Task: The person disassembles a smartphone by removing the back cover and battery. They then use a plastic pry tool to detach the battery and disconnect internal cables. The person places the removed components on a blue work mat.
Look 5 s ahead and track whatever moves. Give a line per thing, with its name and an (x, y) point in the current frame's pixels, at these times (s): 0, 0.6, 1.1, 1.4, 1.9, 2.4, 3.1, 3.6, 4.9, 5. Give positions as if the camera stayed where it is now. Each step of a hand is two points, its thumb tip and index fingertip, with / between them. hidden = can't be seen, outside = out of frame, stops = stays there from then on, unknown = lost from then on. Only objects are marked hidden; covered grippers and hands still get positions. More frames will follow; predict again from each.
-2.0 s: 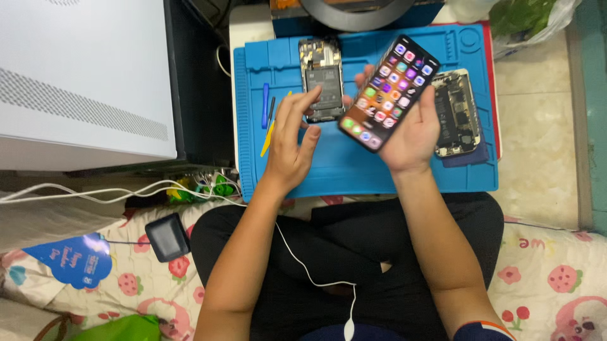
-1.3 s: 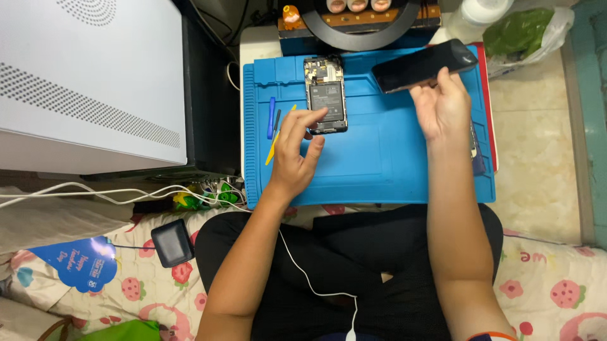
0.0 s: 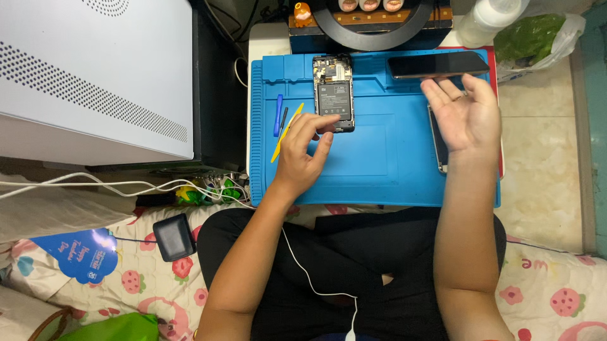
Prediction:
gold iPhone: (438, 64) (437, 68) (458, 80) (476, 90) (439, 76) (433, 68) stops
left hand: (329, 133)/(338, 119) (331, 136)/(340, 122) (331, 137)/(340, 124) (331, 136)/(340, 124) (330, 138)/(341, 124) (333, 139)/(344, 126) (329, 135)/(339, 124) (328, 134)/(339, 124) (311, 123)/(325, 120) (311, 125)/(325, 120)
right hand: (464, 79)/(460, 68) (444, 71)/(452, 62) (503, 62)/(474, 59) (506, 69)/(473, 74) (457, 75)/(449, 61) (436, 75)/(449, 60) (460, 74)/(459, 74) (469, 83)/(449, 79) (435, 137)/(471, 94) (435, 137)/(470, 96)

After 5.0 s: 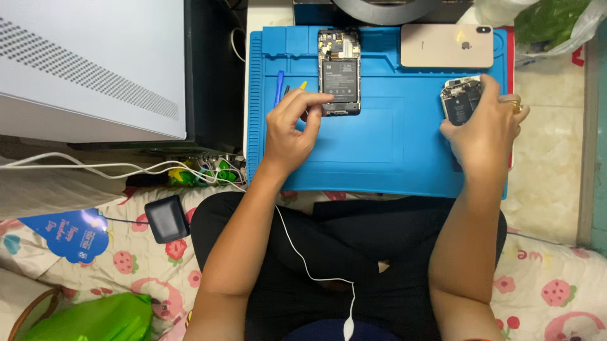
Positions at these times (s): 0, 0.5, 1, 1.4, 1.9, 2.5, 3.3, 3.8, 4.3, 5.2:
opened black smartphone: (340, 72) (340, 72) (341, 71) (340, 71) (343, 81) (354, 93) (341, 100) (336, 104) (338, 99) (348, 93)
black phone battery: (340, 81) (340, 81) (341, 80) (340, 81) (343, 89) (351, 110) (342, 118) (337, 120) (341, 116) (350, 109)
left hand: (316, 105)/(332, 101) (312, 99)/(326, 93) (338, 107)/(335, 91) (336, 111)/(332, 96) (337, 112)/(328, 96) (338, 110)/(327, 82) (318, 93)/(319, 105) (314, 92)/(316, 107) (330, 90)/(322, 99) (345, 83)/(330, 89)
right hand: (444, 124)/(486, 80) (442, 113)/(479, 84) (354, 101)/(362, 68) (362, 85)/(372, 55) (355, 103)/(375, 63) (353, 109)/(363, 83) (343, 117)/(352, 92) (339, 120)/(349, 96) (344, 116)/(352, 95) (351, 108)/(361, 85)

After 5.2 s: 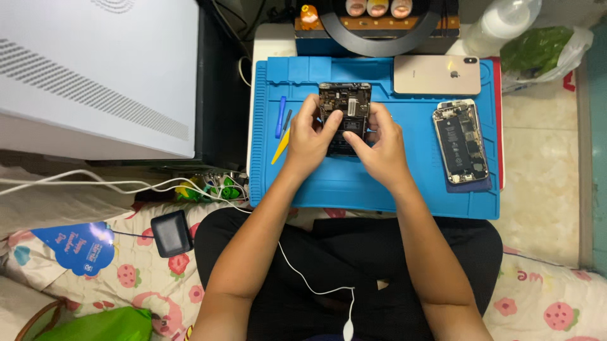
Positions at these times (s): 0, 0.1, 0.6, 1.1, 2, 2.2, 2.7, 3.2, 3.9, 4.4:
opened black smartphone: (343, 118) (343, 119) (347, 124) (347, 126) (377, 123) (376, 141) (362, 145) (362, 146) (358, 147) (356, 147)
black phone battery: (345, 133) (345, 133) (348, 138) (349, 139) (363, 131) (362, 145) (350, 146) stops
left hand: (341, 109)/(327, 114) (343, 107)/(328, 114) (342, 117)/(335, 117) (341, 120)/(337, 118) (355, 160)/(352, 111) (351, 171)/(359, 127) (335, 167)/(349, 130) (336, 168)/(347, 134) (255, 94)/(268, 94) (279, 118)/(275, 111)
right hand: (347, 132)/(356, 110) (346, 132)/(355, 111) (347, 137)/(358, 120) (348, 138)/(360, 124) (394, 114)/(415, 94) (391, 136)/(417, 91) (375, 172)/(383, 124) (374, 172)/(381, 128) (371, 172)/(377, 128) (369, 173)/(375, 129)

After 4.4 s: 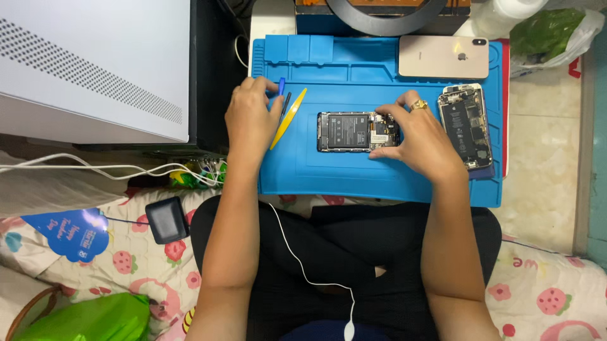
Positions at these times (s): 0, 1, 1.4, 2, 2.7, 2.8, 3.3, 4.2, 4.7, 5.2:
blue plastic pry tool: (280, 91) (292, 75) (327, 100) (352, 111) (357, 114) (357, 115) (362, 115) (369, 115) (363, 114) (369, 115)
left hand: (278, 100)/(274, 93) (292, 82)/(292, 83) (330, 103)/(327, 89) (346, 110)/(352, 106) (356, 118)/(358, 111) (355, 118)/(358, 111) (359, 116)/(359, 115) (363, 117)/(361, 116) (358, 112)/(356, 117) (366, 117)/(361, 117)
right hand: (371, 159)/(379, 113) (369, 146)/(380, 109) (353, 131)/(349, 120) (379, 111)/(372, 120) (374, 156)/(384, 110) stops

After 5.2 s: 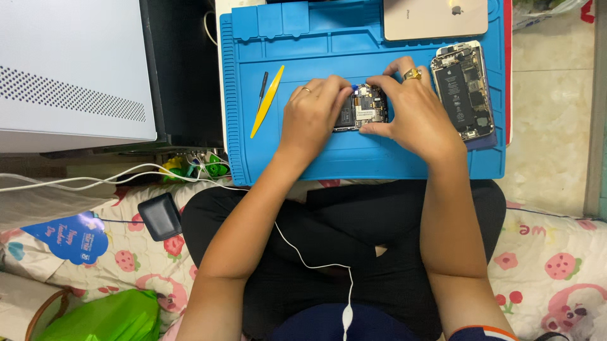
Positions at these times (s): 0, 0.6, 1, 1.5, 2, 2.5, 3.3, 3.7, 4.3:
blue plastic pry tool: (353, 88) (355, 88) (345, 87) (341, 86) (343, 87) (326, 89) (300, 86) (255, 82) hidden
left hand: (350, 91)/(344, 91) (354, 92)/(346, 94) (342, 80)/(340, 86) (337, 77)/(337, 85) (340, 80)/(339, 87) (339, 91)/(331, 88) (303, 77)/(311, 85) (249, 57)/(256, 76) (255, 72)/(249, 53)
right hand: (362, 132)/(369, 82) (362, 132)/(369, 82) (363, 132)/(369, 82) (363, 131)/(369, 80) (359, 126)/(361, 90) (361, 111)/(362, 93) (363, 94)/(367, 94) (360, 92)/(365, 92) (357, 95)/(361, 85)

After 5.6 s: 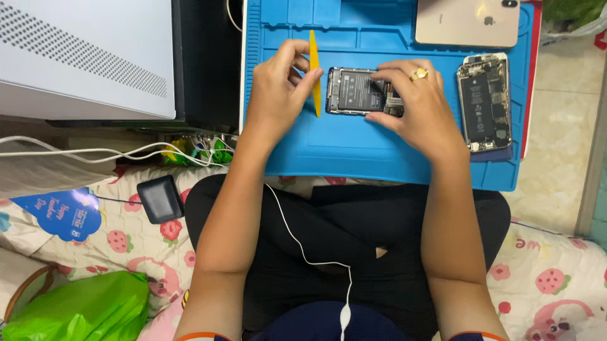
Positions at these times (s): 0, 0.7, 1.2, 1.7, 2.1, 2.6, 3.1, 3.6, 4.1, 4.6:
black phone battery: (360, 92) (360, 92) (360, 92) (367, 90) (366, 85) (368, 75) (367, 71) (367, 73) (364, 83) (360, 70)
yellow plastic spudger: (315, 73) (338, 88) (332, 153) (334, 138) (332, 131) (330, 114) (307, 96) (306, 100) (310, 82) (316, 61)
left hand: (319, 71)/(312, 55) (341, 93)/(334, 86) (327, 143)/(332, 144) (323, 132)/(326, 140) (335, 131)/(327, 139) (326, 115)/(320, 125) (297, 98)/(304, 106) (292, 100)/(304, 108) (336, 99)/(342, 83) (347, 80)/(346, 89)
right hand: (367, 120)/(373, 78) (366, 120)/(373, 80) (367, 119)/(373, 81) (368, 119)/(376, 74) (378, 105)/(386, 65) (390, 74)/(390, 71) (391, 71)/(389, 69) (388, 74)/(383, 71) (384, 78)/(382, 80) (379, 78)/(367, 77)

